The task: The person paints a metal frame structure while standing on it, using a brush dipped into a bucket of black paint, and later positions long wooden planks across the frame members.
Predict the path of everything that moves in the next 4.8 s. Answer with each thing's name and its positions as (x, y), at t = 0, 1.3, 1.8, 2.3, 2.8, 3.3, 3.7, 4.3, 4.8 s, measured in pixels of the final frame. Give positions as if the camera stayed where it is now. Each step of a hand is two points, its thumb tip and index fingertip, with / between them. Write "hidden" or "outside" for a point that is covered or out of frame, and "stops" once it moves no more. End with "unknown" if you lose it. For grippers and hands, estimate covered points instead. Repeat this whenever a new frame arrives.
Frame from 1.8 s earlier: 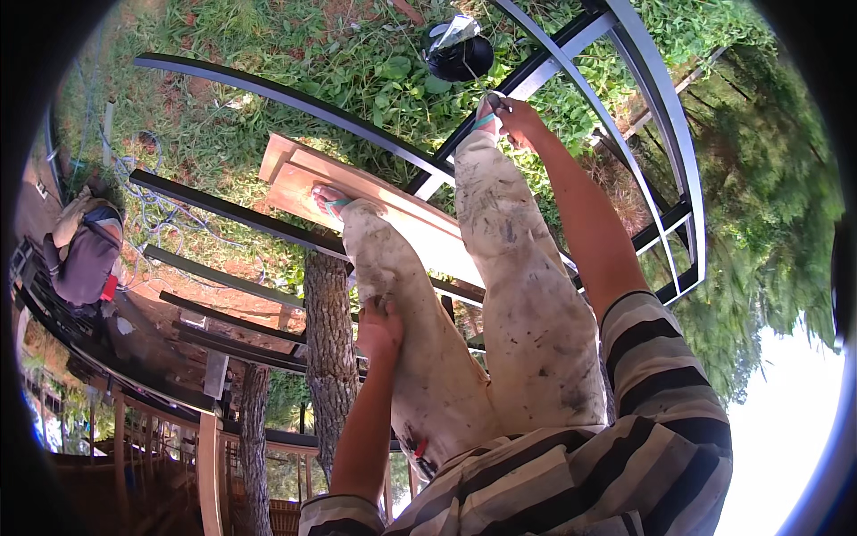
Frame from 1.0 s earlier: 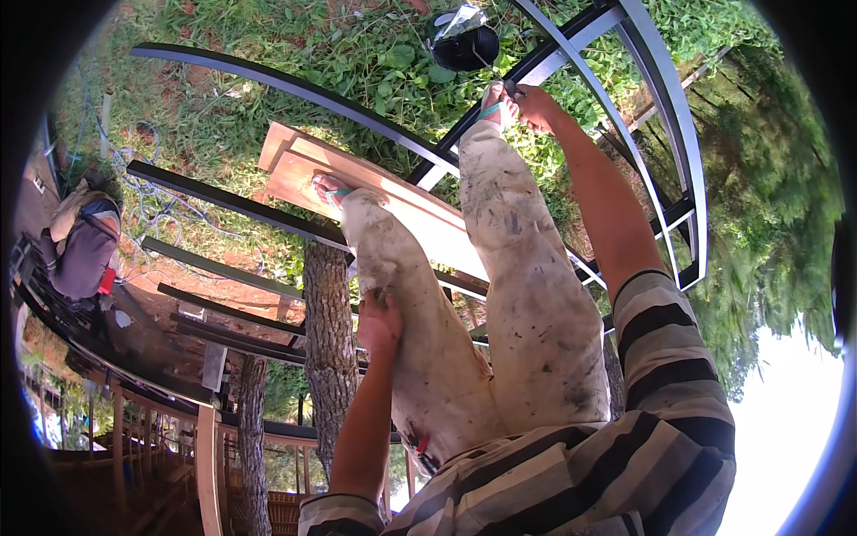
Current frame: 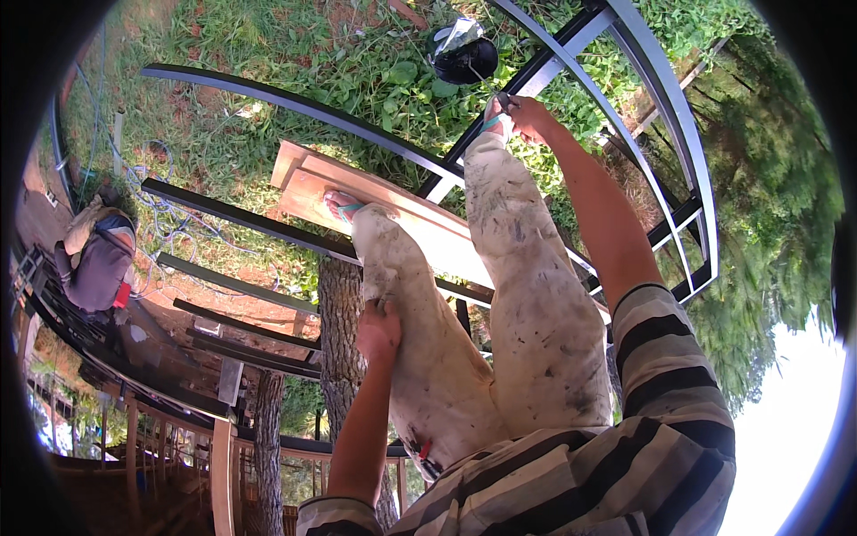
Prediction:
long-handled mini paint roller: (493, 88) (497, 105) (494, 100) (495, 99) (492, 89) (486, 85) (501, 115) (509, 127) (504, 127)
right hand: (509, 105)/(502, 108) (514, 135)/(510, 134) (510, 119)/(504, 109) (511, 119)/(504, 106) (508, 108)/(503, 99) (503, 104)/(497, 98) (522, 141)/(518, 131) (527, 154)/(526, 138) (525, 159)/(525, 146)

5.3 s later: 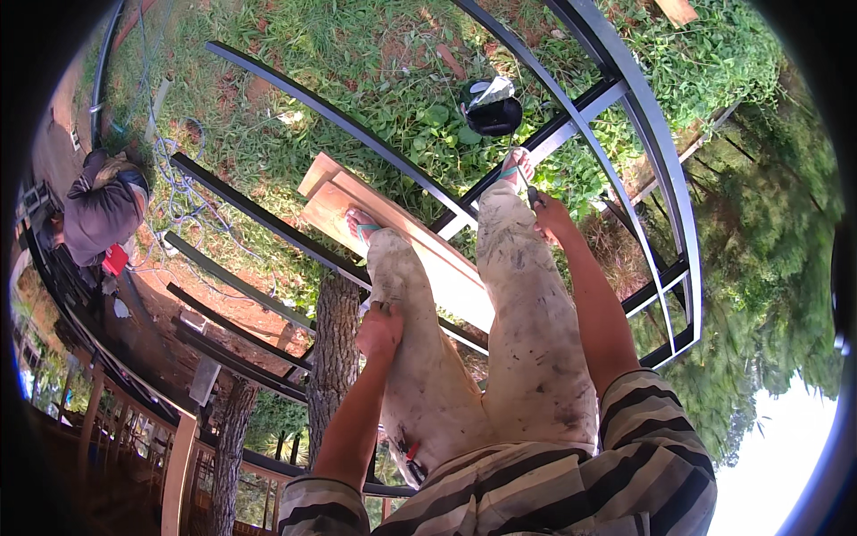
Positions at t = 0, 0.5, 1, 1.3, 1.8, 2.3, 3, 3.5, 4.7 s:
long-handled mini paint roller: (522, 176) (523, 192) (533, 242) (538, 294) (523, 354) (441, 299) (491, 301) (529, 372) (540, 420)
left hand: (395, 307)/(378, 307) (369, 290)/(360, 286) (303, 350)/(297, 340) (332, 404)/(317, 385) (339, 452)/(312, 425) (347, 455)/(310, 426) (324, 428)/(300, 411) (329, 421)/(315, 410) (305, 361)/(301, 340)
right hand: (537, 200)/(538, 189) (531, 231)/(537, 215) (529, 294)/(547, 270) (527, 359)/(550, 323) (508, 411)/(534, 373) (447, 378)/(475, 338) (499, 359)/(491, 338) (537, 408)/(547, 373) (518, 452)/(529, 416)

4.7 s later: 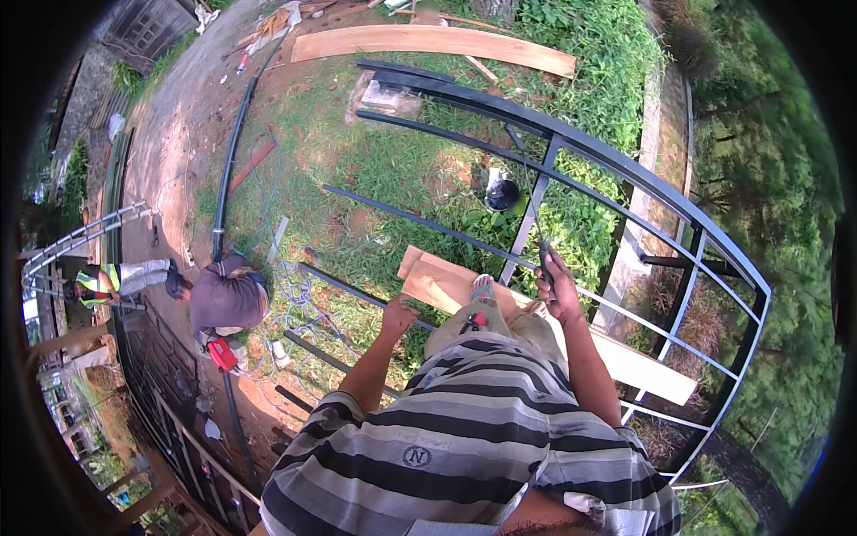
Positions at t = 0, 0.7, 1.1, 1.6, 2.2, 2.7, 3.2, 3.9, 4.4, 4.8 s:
long-handled mini paint roller: (538, 224) (546, 246) (600, 306) (600, 415) (550, 437) (554, 449) (564, 453) (571, 460) (566, 461) (564, 477)
left hand: (413, 311)/(410, 301) (404, 310)/(404, 307) (414, 260)/(417, 256) (527, 244)/(527, 244) (608, 298)/(604, 296) (637, 325)/(633, 322) (647, 338)/(643, 336) (660, 355)/(656, 352) (645, 356)/(642, 353) (640, 342)/(638, 340)
right hand: (548, 258)/(546, 246) (545, 292)/(547, 276) (574, 346)/(584, 334) (575, 417)/(579, 420) (532, 428)/(528, 434) (547, 442)/(537, 444) (559, 452)/(546, 452) (568, 454)/(553, 453) (562, 452)/(551, 453) (557, 468)/(546, 467)

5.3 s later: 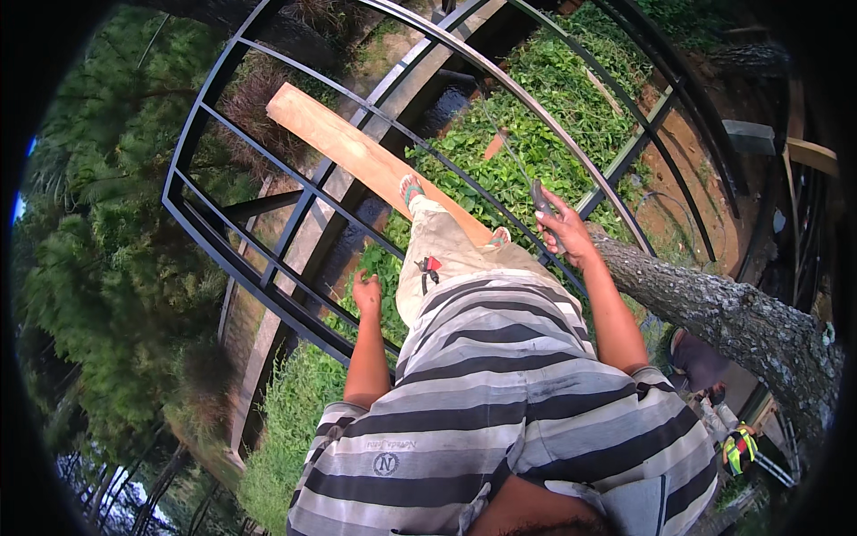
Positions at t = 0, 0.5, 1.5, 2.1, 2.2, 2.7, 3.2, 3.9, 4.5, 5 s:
long-handled mini paint roller: (522, 167) (479, 131) (527, 134) (527, 134) (515, 132) (574, 92) (559, 94) (514, 52) (497, 48) (510, 59)
left hand: (374, 274)/(365, 269) (350, 216)/(348, 212) (430, 249)/(423, 244) (435, 250)/(425, 245) (436, 250)/(426, 244) (440, 248)/(427, 243) (440, 246)/(429, 242) (440, 240)/(430, 238) stops
right hand: (537, 213)/(542, 189) (499, 182)/(511, 162) (533, 157)/(543, 155) (538, 155)/(546, 151) (535, 162)/(541, 156) (600, 122)/(607, 118) (583, 99)/(589, 95) (532, 54)/(538, 49) (519, 51)/(526, 47) (523, 99)/(521, 105)

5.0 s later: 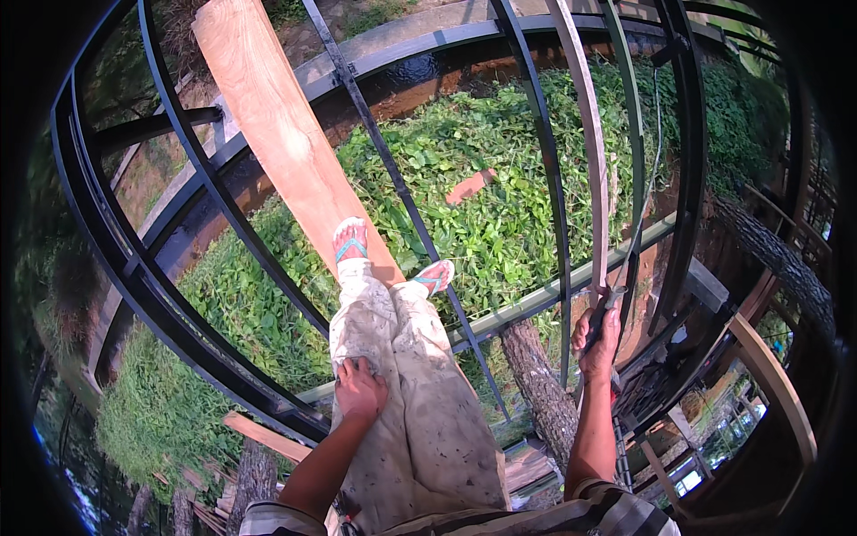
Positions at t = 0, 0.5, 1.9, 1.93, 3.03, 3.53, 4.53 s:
long-handled mini paint roller: (640, 221) (483, 206) (534, 170) (534, 169) (522, 113) (504, 105) (529, 225)
left hand: (377, 378)/(363, 366) (372, 377)/(358, 363) (367, 376)/(355, 359) (368, 376)/(355, 359) (366, 375)/(353, 359) (366, 374)/(353, 360) (334, 336)/(315, 318)
right hand: (615, 306)/(598, 290) (484, 266)/(475, 263) (535, 211)/(536, 208) (534, 211)/(535, 207) (522, 143)/(519, 144) (502, 134)/(500, 131) (513, 304)/(524, 276)

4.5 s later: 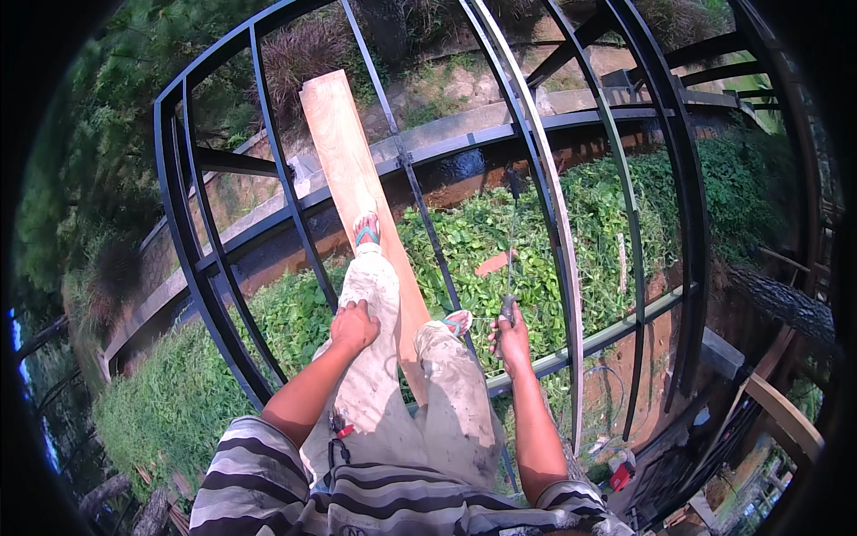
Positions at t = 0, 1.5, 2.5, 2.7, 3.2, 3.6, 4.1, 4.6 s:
long-handled mini paint roller: (513, 261) (490, 153) (499, 198) (498, 197) (480, 203) (469, 212) (458, 214) (456, 219)
left hand: (375, 320)/(364, 309) (351, 271)/(345, 264) (348, 300)/(348, 280) stops
right hand: (501, 314)/(512, 300) (474, 170)/(484, 170) (501, 231)/(498, 225) (504, 230)/(501, 224) (474, 227)/(470, 229) (464, 237)/(464, 236) (456, 249)/(456, 247) (455, 254)/(456, 253)

